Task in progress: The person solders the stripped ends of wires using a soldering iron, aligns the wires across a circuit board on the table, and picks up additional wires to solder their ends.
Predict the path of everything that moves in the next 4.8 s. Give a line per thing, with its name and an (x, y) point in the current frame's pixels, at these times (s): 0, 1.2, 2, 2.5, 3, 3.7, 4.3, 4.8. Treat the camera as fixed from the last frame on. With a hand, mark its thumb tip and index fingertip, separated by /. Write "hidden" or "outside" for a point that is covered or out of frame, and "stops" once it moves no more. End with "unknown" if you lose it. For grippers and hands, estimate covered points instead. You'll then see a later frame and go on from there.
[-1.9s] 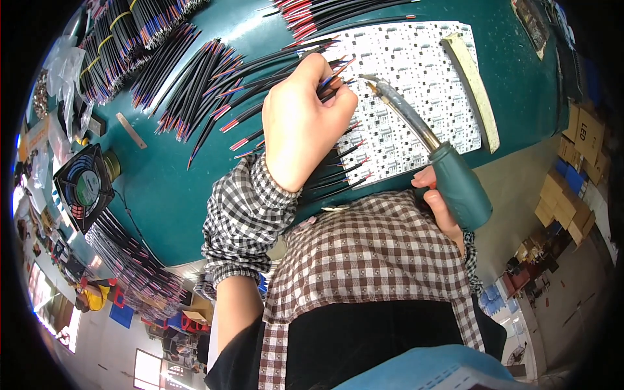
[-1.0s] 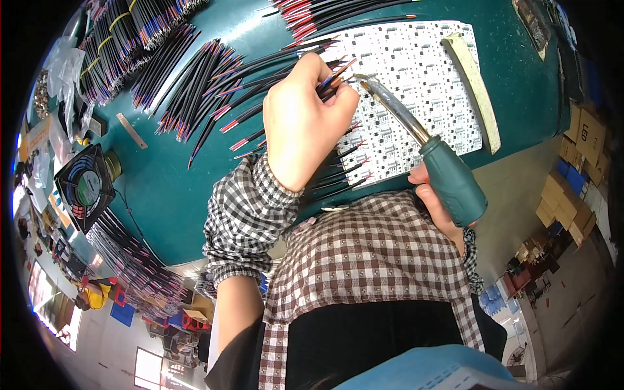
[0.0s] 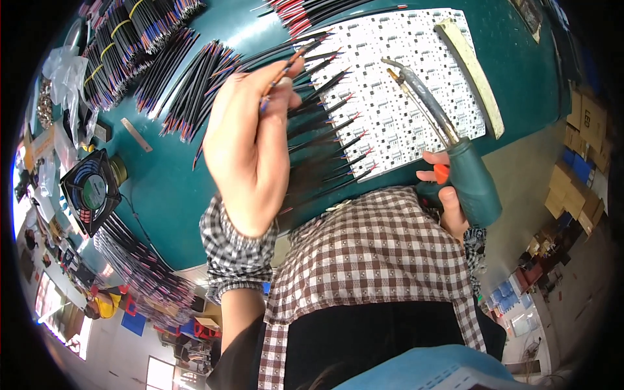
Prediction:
green soldering gun: (464, 162) (471, 165) (471, 167) (481, 126) (468, 168) (449, 171) (444, 168) (450, 171)
small bunch of black wires: (276, 84) (318, 100) (321, 110) (341, 154) (319, 93) (324, 95) stops
left hand: (290, 96)/(299, 70) (330, 108)/(327, 103) (353, 115)/(341, 111) (383, 162)/(377, 158) (339, 100)/(326, 99) stops
right hand: (444, 188)/(439, 145) (453, 194)/(442, 154) (449, 196)/(442, 154) (414, 159)/(438, 100) (452, 200)/(443, 159) (417, 197)/(435, 156) (417, 197)/(427, 168) (420, 199)/(441, 150)

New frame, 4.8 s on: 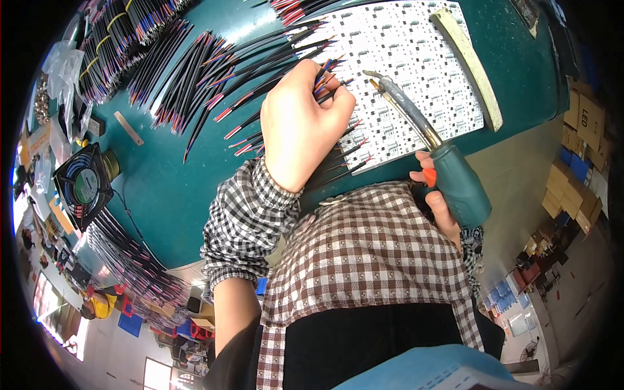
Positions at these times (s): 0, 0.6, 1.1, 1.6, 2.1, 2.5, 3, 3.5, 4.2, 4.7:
green soldering gun: (449, 164) (447, 160) (444, 157) (439, 157) (453, 163) (466, 164) (456, 166) (449, 157) (447, 154) (444, 153)
small bunch of black wires: (321, 83) (324, 85) (325, 83) (325, 84) (323, 83) (307, 110) (329, 87) (322, 91) (327, 92) (329, 92)
left hand: (338, 91)/(324, 89) (340, 91)/(327, 88) (342, 91)/(327, 88) (341, 90)/(325, 87) (338, 91)/(322, 86) (310, 110)/(313, 82) (326, 93)/(323, 84) (323, 106)/(340, 82) stops
right hand: (420, 193)/(440, 143) (428, 190)/(421, 159) (425, 187)/(419, 159) (407, 189)/(427, 147) (434, 191)/(426, 160) (449, 195)/(435, 158) (439, 198)/(429, 160) (433, 190)/(421, 158) (429, 186)/(418, 165) (428, 186)/(417, 165)

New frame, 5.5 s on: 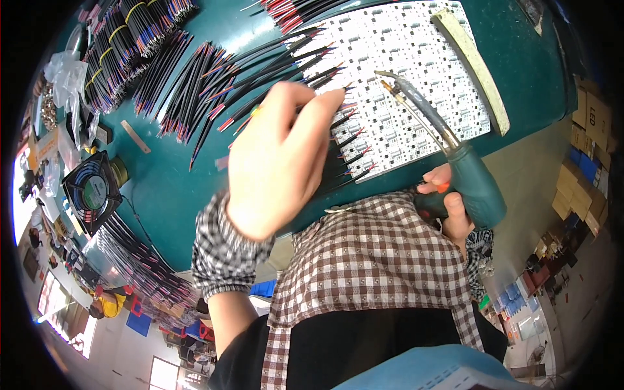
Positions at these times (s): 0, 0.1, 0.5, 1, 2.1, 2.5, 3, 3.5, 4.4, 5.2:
green soldering gun: (466, 164) (468, 162) (469, 167) (468, 172) (452, 177) (452, 177) (449, 176) (455, 180) (456, 176) (471, 167)
small bunch of black wires: (320, 120) (318, 123) (309, 113) (312, 114) (331, 103) (330, 102) (331, 102) (333, 102) (337, 105) (330, 98)
left hand: (319, 122)/(338, 95) (318, 129)/(328, 106) (332, 112)/(324, 112) (334, 113)/(325, 112) (343, 110)/(331, 109) (344, 110)/(332, 111) (345, 109)/(332, 109) (347, 109)/(333, 109) (349, 105)/(336, 103) (346, 105)/(331, 104)
right hand: (450, 196)/(433, 173) (455, 196)/(436, 170) (457, 200)/(440, 164) (456, 204)/(439, 165) (435, 209)/(428, 188) (433, 210)/(428, 191) (431, 210)/(427, 189) (422, 213)/(435, 171) (438, 210)/(430, 180) (461, 203)/(441, 159)

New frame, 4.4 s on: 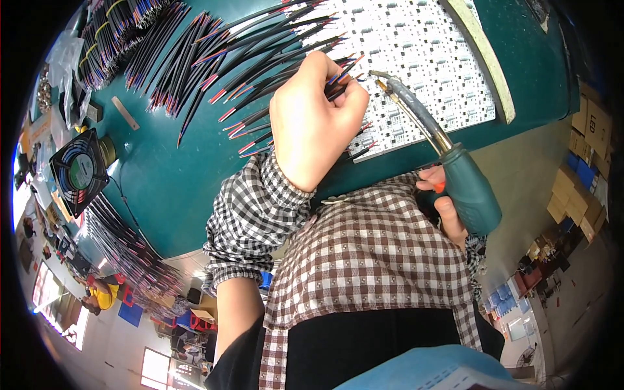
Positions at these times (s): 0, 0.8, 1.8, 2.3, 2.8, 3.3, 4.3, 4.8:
green soldering gun: (459, 166) (477, 156) (480, 149) (480, 138) (480, 135) (482, 133) (488, 141) (469, 164)
small bunch of black wires: (336, 83) (330, 76) (335, 83) (325, 74) (314, 80) (320, 81) (324, 95) (331, 80)
left hand: (350, 84)/(336, 80) (346, 84)/(330, 82) (338, 90)/(334, 78) (333, 88)/(321, 84) (324, 92)/(315, 84) (330, 90)/(320, 86) (338, 98)/(322, 91) (343, 87)/(331, 83)
right hand: (440, 200)/(431, 169) (466, 193)/(445, 148) (473, 185)/(446, 141) (475, 173)/(446, 131) (476, 169)/(447, 127) (476, 170)/(447, 130) (481, 179)/(454, 136) (448, 202)/(444, 153)

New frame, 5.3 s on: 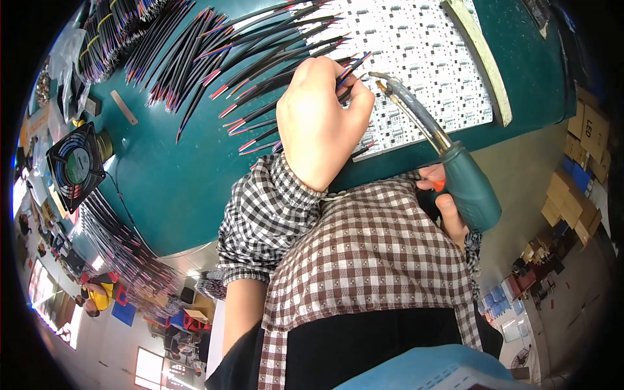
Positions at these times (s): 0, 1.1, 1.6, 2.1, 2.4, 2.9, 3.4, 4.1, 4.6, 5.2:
green soldering gun: (458, 165) (450, 166) (461, 171) (473, 180) (465, 184) (461, 186) (458, 188) (454, 183) (451, 182) (457, 186)
small bunch of black wires: (343, 79) (342, 75) (340, 74) (338, 107) (327, 100) (336, 100) (341, 102) (344, 104) stops
left hand: (352, 85)/(339, 84) (354, 85)/(338, 85) (352, 85)/(338, 83) (348, 110)/(345, 95) (343, 97)/(334, 94) (352, 101)/(338, 99) (358, 103)/(339, 101) (361, 103)/(344, 102) stops
right hand: (437, 198)/(435, 162) (413, 199)/(433, 162) (426, 204)/(441, 159) (453, 211)/(447, 168) (438, 214)/(447, 169) (442, 215)/(438, 179) (427, 221)/(444, 172) (421, 216)/(440, 172) (416, 215)/(436, 174) (437, 221)/(432, 183)

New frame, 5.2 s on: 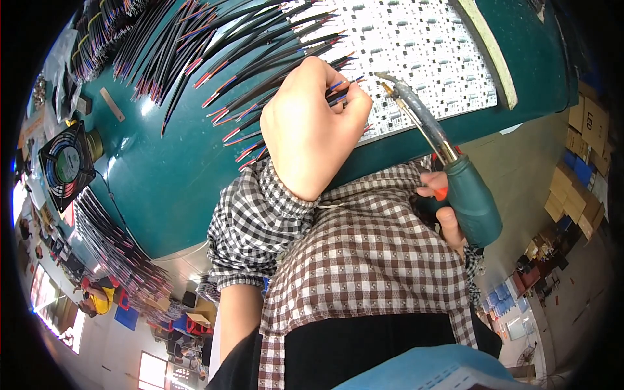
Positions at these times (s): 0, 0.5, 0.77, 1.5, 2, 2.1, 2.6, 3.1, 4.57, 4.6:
green soldering gun: (462, 177) (457, 172) (456, 172) (460, 176) (468, 173) (468, 172) (469, 172) (466, 172) (477, 175) (479, 169)
small bunch of black wires: (337, 93) (341, 91) (341, 91) (341, 91) (340, 85) (317, 92) (335, 86) (342, 85) hidden hidden
right hand: (441, 216)/(434, 175) (424, 213)/(443, 156) (420, 210)/(440, 155) (426, 214)/(445, 155) (444, 207)/(437, 165) (446, 206)/(438, 162) (440, 207)/(445, 155) (448, 205)/(438, 161) (443, 217)/(435, 166) (444, 207)/(438, 157)

